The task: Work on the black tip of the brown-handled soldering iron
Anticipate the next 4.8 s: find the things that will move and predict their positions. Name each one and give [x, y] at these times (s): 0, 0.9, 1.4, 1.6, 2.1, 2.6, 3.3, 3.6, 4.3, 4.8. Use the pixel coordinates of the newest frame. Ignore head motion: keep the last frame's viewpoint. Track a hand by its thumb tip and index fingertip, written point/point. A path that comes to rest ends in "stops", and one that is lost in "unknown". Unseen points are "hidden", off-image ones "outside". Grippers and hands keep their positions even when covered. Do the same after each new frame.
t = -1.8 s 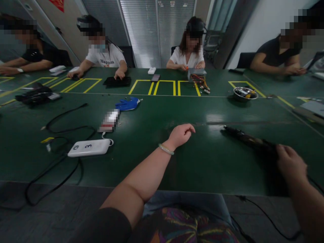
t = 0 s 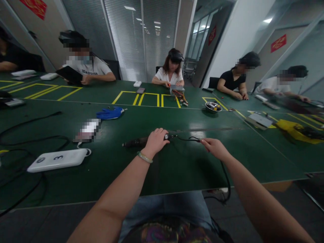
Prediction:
left hand: [169, 142]/[168, 134] [175, 147]/[175, 143] stops
right hand: [201, 141]/[200, 146] [200, 147]/[201, 154] [189, 147]/[192, 152] [192, 152]/[194, 156] [185, 139]/[185, 140] [182, 141]/[183, 144] [180, 143]/[181, 144] stops

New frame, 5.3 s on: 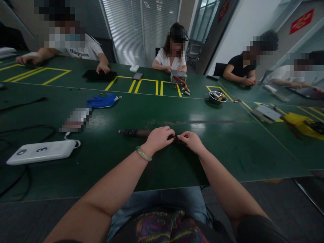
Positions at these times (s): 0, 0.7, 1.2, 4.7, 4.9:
brown-handled soldering iron with black cord: [146, 134] [146, 134] [146, 133] [256, 146] [232, 146]
left hand: [174, 139]/[173, 136] [173, 138]/[173, 136] [176, 136]/[178, 133] [177, 143]/[180, 142] [177, 142]/[182, 140]
right hand: [177, 136]/[180, 139] [177, 136]/[177, 134] [177, 136]/[177, 137] [259, 161]/[266, 158] [241, 164]/[245, 157]

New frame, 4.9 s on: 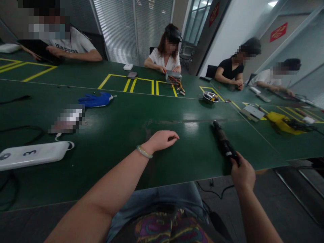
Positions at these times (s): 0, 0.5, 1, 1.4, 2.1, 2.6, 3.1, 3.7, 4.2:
brown-handled soldering iron with black cord: [225, 142] [163, 134] [145, 123] [148, 124] [149, 126] [148, 129] stops
left hand: [176, 140]/[180, 138] [177, 145]/[183, 135] [166, 132]/[166, 123] [167, 131]/[169, 123] [168, 134]/[170, 129] [168, 137]/[171, 132] stops
right hand: [233, 158]/[236, 152] [184, 143]/[181, 136] [167, 130]/[164, 123] [185, 135]/[189, 137] [179, 142]/[182, 146] [180, 129]/[178, 130] [177, 142]/[175, 143] [175, 133]/[177, 134] [175, 135]/[176, 135]

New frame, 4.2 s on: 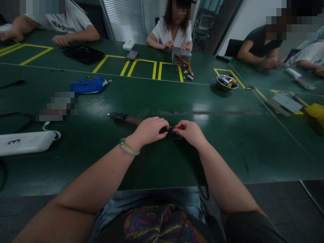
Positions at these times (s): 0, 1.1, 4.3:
brown-handled soldering iron with black cord: [138, 122] [138, 122] [287, 134]
left hand: [167, 133]/[167, 129] [167, 133]/[168, 130] [166, 134]/[173, 136]
right hand: [173, 130]/[175, 130] [173, 133]/[172, 133] [282, 147]/[300, 144]

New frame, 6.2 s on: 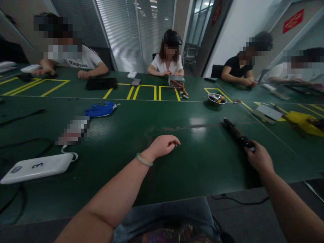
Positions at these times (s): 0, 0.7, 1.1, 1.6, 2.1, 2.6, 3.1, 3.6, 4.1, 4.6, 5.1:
left hand: [174, 144]/[181, 143] [167, 131]/[171, 125] [171, 134]/[174, 132] [173, 145]/[175, 142] [173, 144]/[175, 141] stops

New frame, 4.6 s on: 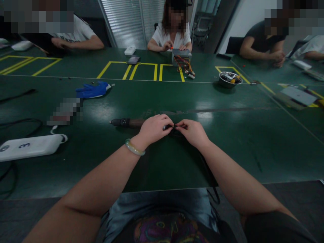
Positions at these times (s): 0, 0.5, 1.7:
left hand: [172, 128]/[173, 126] [172, 128]/[173, 125] [166, 122]/[173, 121]

